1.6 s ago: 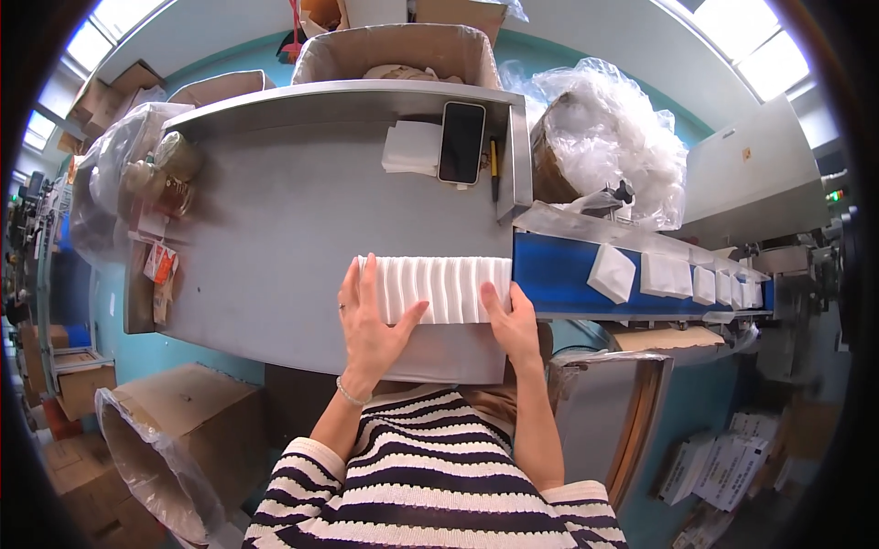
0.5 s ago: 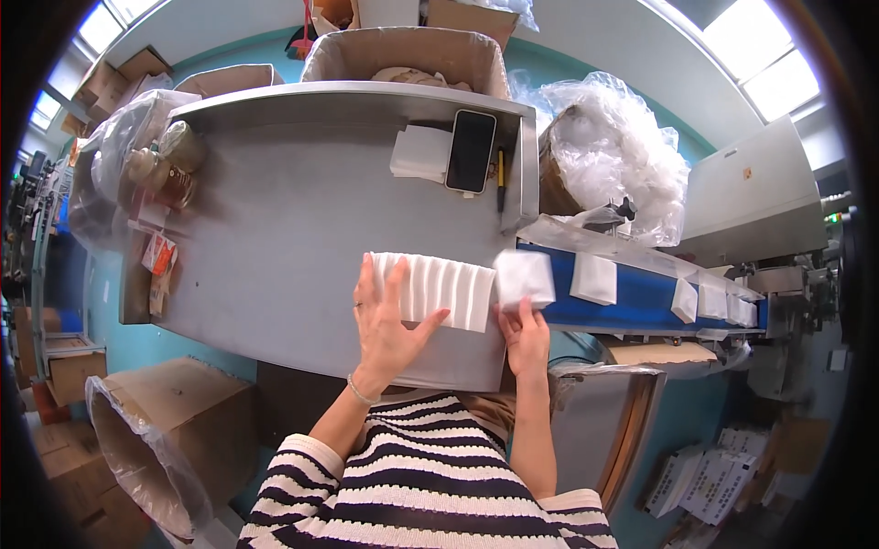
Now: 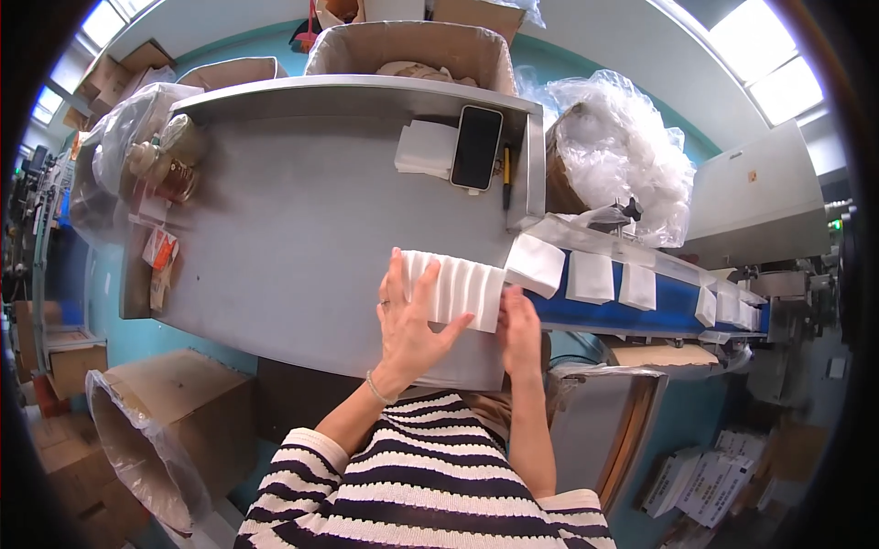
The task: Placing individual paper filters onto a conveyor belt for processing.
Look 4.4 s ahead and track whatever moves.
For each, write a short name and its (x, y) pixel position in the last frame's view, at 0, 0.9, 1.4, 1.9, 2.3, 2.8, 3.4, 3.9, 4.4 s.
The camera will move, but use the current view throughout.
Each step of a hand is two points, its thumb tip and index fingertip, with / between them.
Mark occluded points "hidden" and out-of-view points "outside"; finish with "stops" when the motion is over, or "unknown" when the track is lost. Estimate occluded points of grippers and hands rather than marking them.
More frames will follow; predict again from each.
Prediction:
short row of white paper filters: (450, 290) (463, 290) (467, 292) (465, 289) (478, 298) (411, 286) (420, 287) (440, 294) (455, 304)
white paper filter packet: hidden hidden hidden hidden (500, 299) (477, 287) (500, 254) hidden hidden
left hand: (464, 318)/(432, 261) (464, 312)/(453, 268) (460, 308)/(443, 260) (462, 306)/(434, 254) (478, 319)/(465, 271) (413, 312)/(393, 261) (426, 312)/(405, 260) (448, 325)/(431, 267) (460, 325)/(444, 274)
right hand: (506, 291)/(500, 292) (495, 290)/(488, 291) (487, 291)/(485, 292) (491, 293)/(478, 300) (485, 302)/(488, 315) (480, 305)/(475, 301) (496, 281)/(489, 279) (460, 295)/(463, 290) (470, 308)/(460, 302)

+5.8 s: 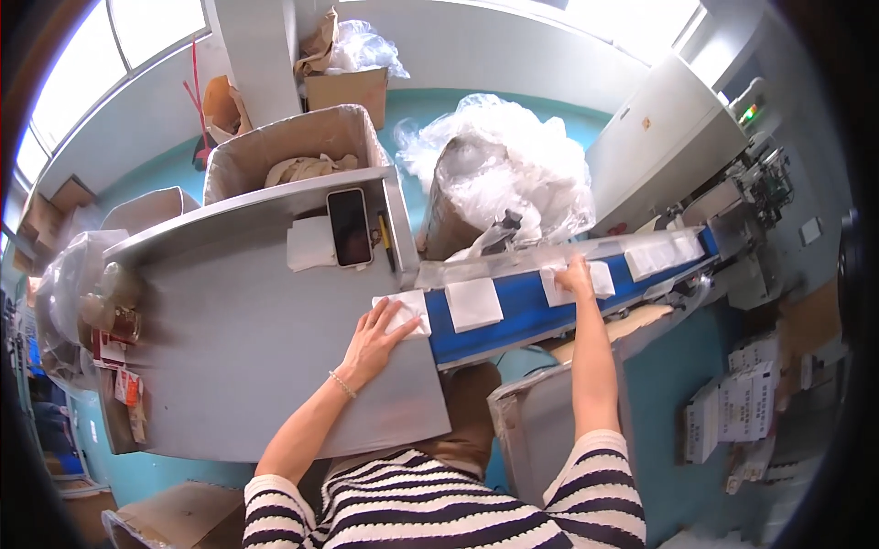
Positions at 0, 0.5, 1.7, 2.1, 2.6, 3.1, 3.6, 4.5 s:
short row of white paper filters: (404, 314) (463, 301) hidden hidden hidden hidden hidden hidden
tape-wrapped round weight: hidden hidden hidden hidden (568, 532) (568, 532) (608, 528) outside
white paper filter packet: (563, 284) (571, 264) hidden hidden hidden hidden hidden hidden
left hand: (388, 339)/(417, 319) (469, 334)/(474, 303) (412, 318)/(401, 293) (411, 314)/(399, 291) (391, 308)/(379, 292) (579, 448)/(579, 429) (595, 540)/(617, 514) (585, 535)/(583, 531)
right hand: (557, 269)/(566, 259) (580, 260)/(580, 267) (651, 514)/(684, 426) unknown

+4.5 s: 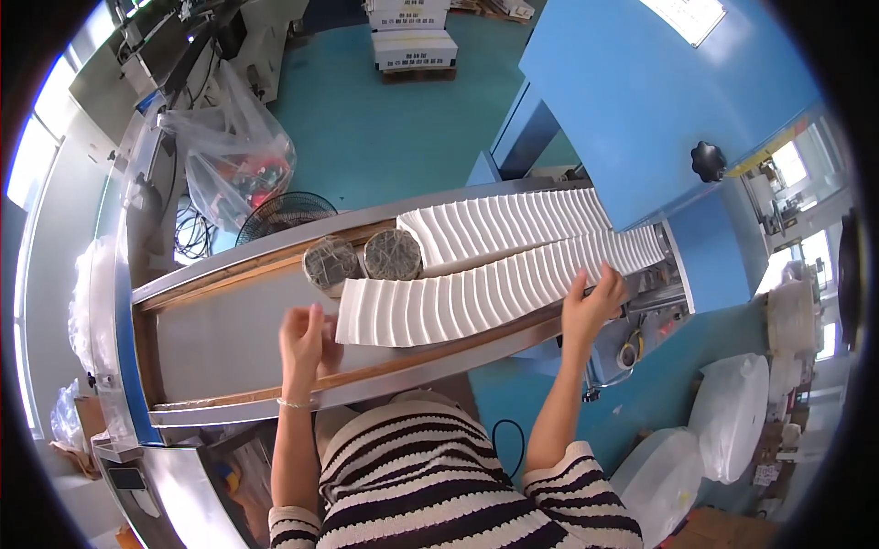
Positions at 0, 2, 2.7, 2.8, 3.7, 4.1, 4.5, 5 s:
long row of white paper filters: (488, 296) (205, 528) (201, 546) (206, 548) (194, 537) (194, 548) (197, 540) (195, 519)
tape-wrapped round weight: (331, 264) (331, 264) (331, 264) (340, 289) (563, 284) (516, 343) hidden hidden
left hand: (318, 309)/(319, 307) outside (252, 548)/outside outside (225, 548)/(228, 539) outside outside outside
right hand: (580, 272)/(600, 263) (156, 513)/(142, 512) (306, 273)/(314, 235) (322, 282)/(331, 244) (552, 268)/(573, 247) (383, 339)/(383, 318) (220, 533)/(218, 518) (220, 535)/(230, 529)

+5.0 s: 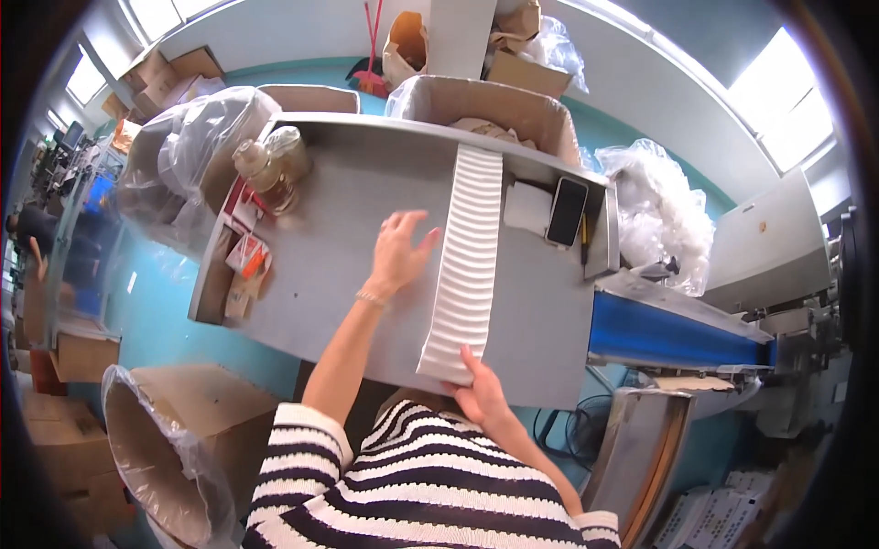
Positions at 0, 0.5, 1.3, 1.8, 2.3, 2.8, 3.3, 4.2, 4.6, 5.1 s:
long row of white paper filters: (467, 264) (469, 276) (488, 325) (494, 325) (499, 327) (495, 326) (499, 326) (504, 327) (511, 324) (516, 324)
white paper filter packet: hidden hidden hidden hidden hidden hidden hidden (576, 339) (586, 331) (633, 318)
left hand: (435, 231)/(423, 214) (493, 191)/(467, 168) (394, 296)/(349, 281) (414, 298)/(365, 278) (424, 297)/(373, 276) (432, 299)/(379, 278) (448, 305)/(389, 281) (467, 315)/(417, 282) (478, 320)/(432, 284) (487, 323)/(444, 285)
right hand: (467, 348)/(456, 345) (488, 355)/(480, 354) (589, 332)/(582, 333) (586, 325)/(576, 326) (597, 332)/(586, 332) (570, 337)/(566, 336) (572, 337)/(566, 334) (572, 342)/(568, 342) (591, 335)/(584, 335) (600, 332)/(590, 334)

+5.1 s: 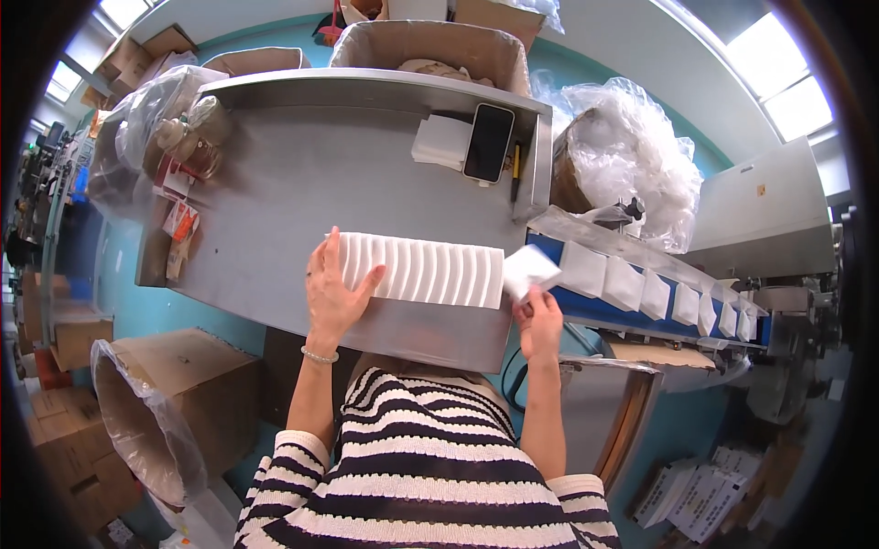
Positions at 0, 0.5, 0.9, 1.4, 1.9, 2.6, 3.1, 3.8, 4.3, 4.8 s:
long row of white paper filters: (418, 270) (428, 269) (423, 271) (429, 269) (439, 270) (445, 268) (436, 271) (449, 272) (430, 266) (443, 271)
white paper filter packet: (530, 272) (603, 271) hidden hidden hidden hidden hidden hidden hidden hidden
white paper filter packet: hidden (518, 259) (513, 263) (588, 270) (588, 270) hidden hidden hidden hidden hidden
left hand: (381, 270)/(333, 230) (395, 276)/(348, 230) (394, 275)/(349, 229) (402, 278)/(354, 231) (416, 282)/(366, 230) (423, 288)/(377, 233) (418, 286)/(368, 233) (443, 298)/(397, 236) (462, 303)/(425, 238) (464, 298)/(446, 256)
right hand: (539, 283)/(529, 285) (546, 279)/(533, 278) (516, 271)/(508, 273) (508, 286)/(502, 287) (512, 291)/(507, 288) (513, 279)/(499, 277) (492, 290)/(486, 290) (500, 280)/(497, 281) (476, 294)/(472, 289) (488, 285)/(481, 283)

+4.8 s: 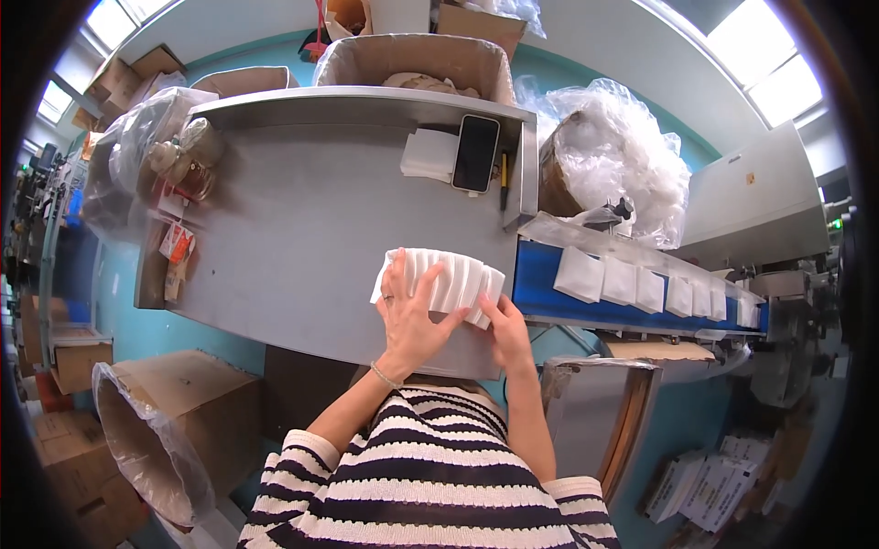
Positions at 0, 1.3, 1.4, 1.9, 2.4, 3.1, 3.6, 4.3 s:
long row of white paper filters: (439, 283) (408, 276) (391, 272) (410, 280) (466, 291) (453, 284) (468, 289) (473, 288)
white paper filter packet: hidden (476, 287) (467, 282) (537, 262) (611, 280) (611, 280) hidden hidden
white paper filter packet: hidden hidden hidden hidden hidden (492, 301) (559, 275) hidden
left hand: (461, 308)/(442, 268) (430, 296)/(418, 264) (407, 289)/(391, 259) (424, 300)/(408, 266) (462, 303)/(423, 263) (474, 309)/(425, 261) (478, 312)/(442, 264) (478, 305)/(455, 265)
right hand: (485, 294)/(478, 292) (485, 297)/(485, 286) (473, 295)/(469, 288) (537, 277)/(524, 281) (492, 292)/(489, 293) (496, 302)/(492, 298) (497, 299)/(490, 299) (487, 289)/(483, 287)

